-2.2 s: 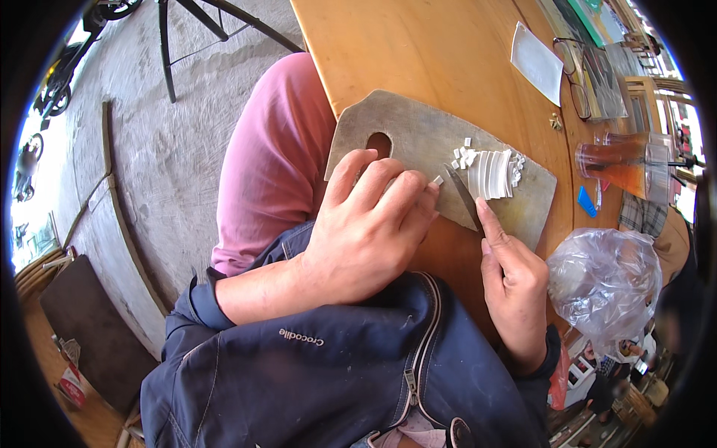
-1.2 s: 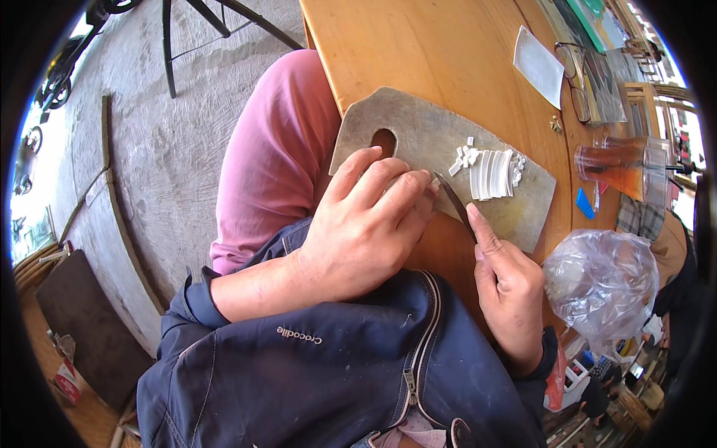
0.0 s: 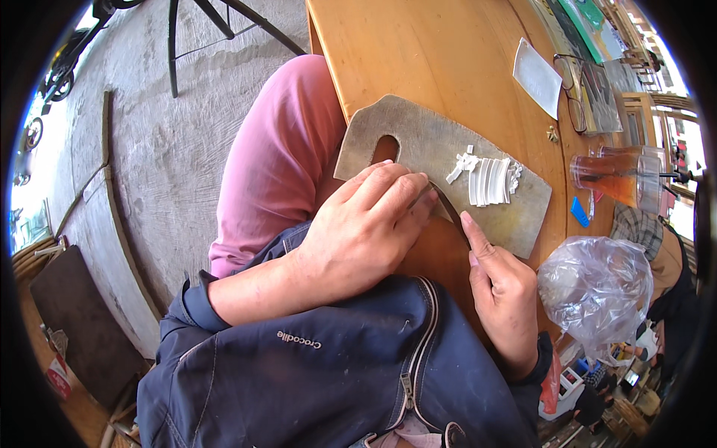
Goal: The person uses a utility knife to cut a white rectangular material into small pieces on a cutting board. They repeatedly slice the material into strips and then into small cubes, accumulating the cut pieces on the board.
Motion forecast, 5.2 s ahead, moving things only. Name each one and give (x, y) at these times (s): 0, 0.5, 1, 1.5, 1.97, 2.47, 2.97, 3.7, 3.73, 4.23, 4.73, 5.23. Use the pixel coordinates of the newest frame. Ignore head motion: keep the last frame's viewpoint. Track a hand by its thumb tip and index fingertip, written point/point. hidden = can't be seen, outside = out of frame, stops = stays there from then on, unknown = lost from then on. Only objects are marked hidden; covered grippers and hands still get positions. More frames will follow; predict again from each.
small knife with blue handle: (456, 218) (460, 215) (469, 212) (503, 207) (527, 205) (531, 207) (529, 201) (475, 209) (477, 209) (483, 213) (477, 208) (477, 206)
thin white strip: (470, 185) (470, 185) (470, 185) hidden hidden hidden hidden (440, 161) (440, 162) (436, 181) (443, 171) (447, 172)
left hand: (407, 221)/(434, 194) (401, 226)/(433, 196) (412, 211)/(439, 180) (433, 198)/(456, 169) (462, 190)/(477, 153) (474, 164)/(478, 158) (469, 159)/(481, 157) (409, 167)/(406, 152) (412, 171)/(407, 157) (421, 202)/(419, 177) (436, 211)/(446, 173) (421, 193)/(441, 175)
right hand: (475, 265)/(465, 210) (481, 256)/(465, 204) (487, 254)/(478, 201) (509, 233)/(512, 186) (527, 225)/(535, 180) (532, 229)/(539, 184) (529, 220)/(541, 173) (480, 234)/(482, 183) (483, 233)/(485, 182) (491, 235)/(491, 186) (486, 240)/(484, 185) (486, 237)/(484, 185)

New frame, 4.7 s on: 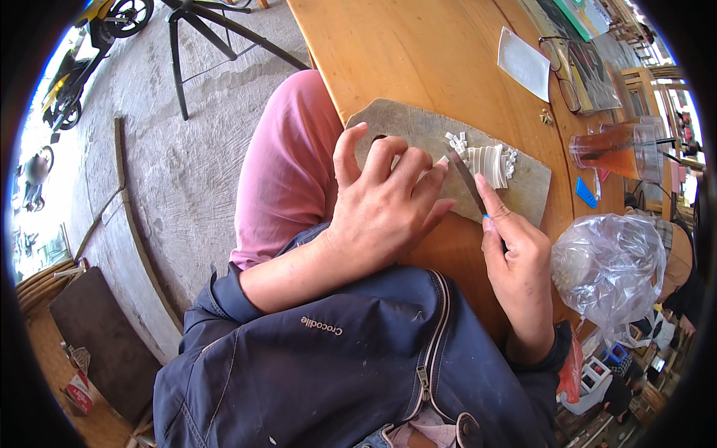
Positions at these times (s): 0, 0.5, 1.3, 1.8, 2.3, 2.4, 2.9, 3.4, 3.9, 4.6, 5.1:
small knife with blue handle: (477, 197) (477, 195) (464, 194) (478, 198) (465, 202) (463, 199) (463, 202) (458, 201) (464, 204) stops
thin white strip: (439, 165) (442, 165) (440, 166) (440, 168) (437, 170) (438, 169) (433, 172) (428, 174) (433, 173) stops
left hand: (438, 204)/(443, 167) (421, 188)/(439, 169) (423, 195)/(440, 168) (422, 198)/(436, 172) (421, 198)/(434, 173) (421, 202)/(434, 175) (416, 211)/(429, 179) stops
right hand: (490, 228)/(480, 174) (490, 226)/(480, 173) (479, 241)/(467, 181) (491, 242)/(483, 184) (483, 249)/(472, 189) (481, 249)/(469, 189) (481, 249)/(471, 189) (478, 250)/(465, 191) (483, 247)/(471, 187) stops

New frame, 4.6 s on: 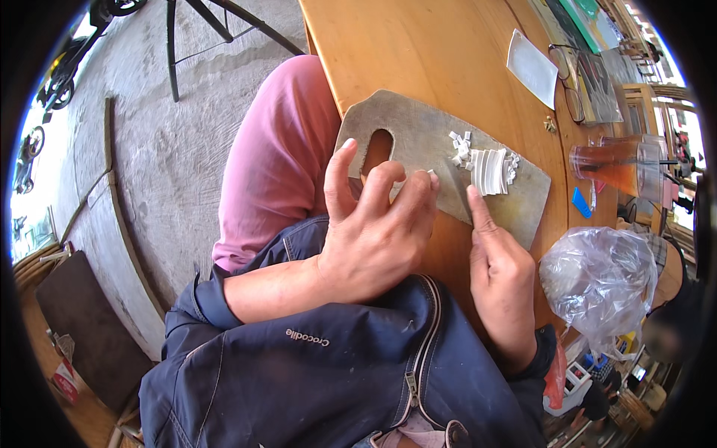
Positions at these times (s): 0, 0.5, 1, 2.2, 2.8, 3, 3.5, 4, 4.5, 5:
small knife with blue handle: (465, 200) (462, 204) (453, 202) (451, 203) (450, 207) (447, 207) (478, 196) (521, 199) (527, 199) (455, 209)
thin white strip: (473, 169) (473, 169) (473, 169) (473, 169) (473, 169) (473, 169) hidden hidden hidden (431, 157)
left hand: (410, 213)/(427, 184) (408, 210)/(425, 180) (405, 210)/(421, 182) (402, 207)/(417, 183) (399, 211)/(414, 185) (399, 211)/(415, 186) (411, 208)/(429, 177) (465, 183)/(471, 151) (473, 152)/(474, 144) (407, 151)/(392, 147)
right hand: (478, 246)/(472, 186) (475, 249)/(470, 189) (471, 251)/(460, 191) (470, 253)/(459, 194) (468, 254)/(459, 195) (467, 258)/(456, 197) (487, 240)/(489, 182) (526, 226)/(529, 178) (530, 223)/(534, 174) (472, 240)/(464, 188)

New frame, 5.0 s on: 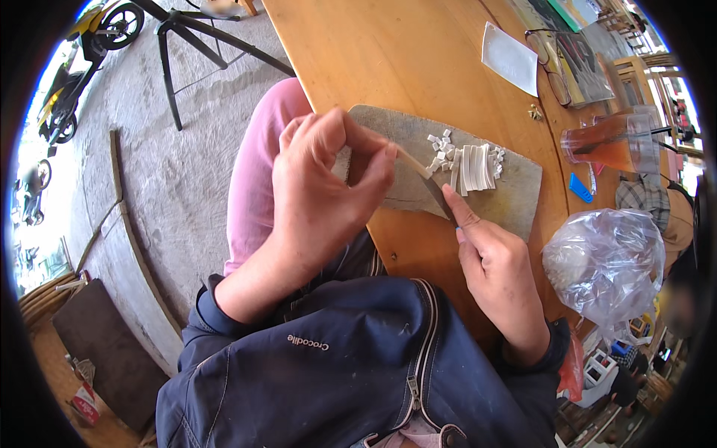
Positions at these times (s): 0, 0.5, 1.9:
small knife with blue handle: (446, 209) (475, 202) (457, 200)
left hand: (388, 159)/(373, 158) (397, 186)/(384, 189) (416, 190)/(417, 180)
right hand: (467, 238)/(451, 188) (489, 226)/(477, 178) (475, 244)/(460, 184)

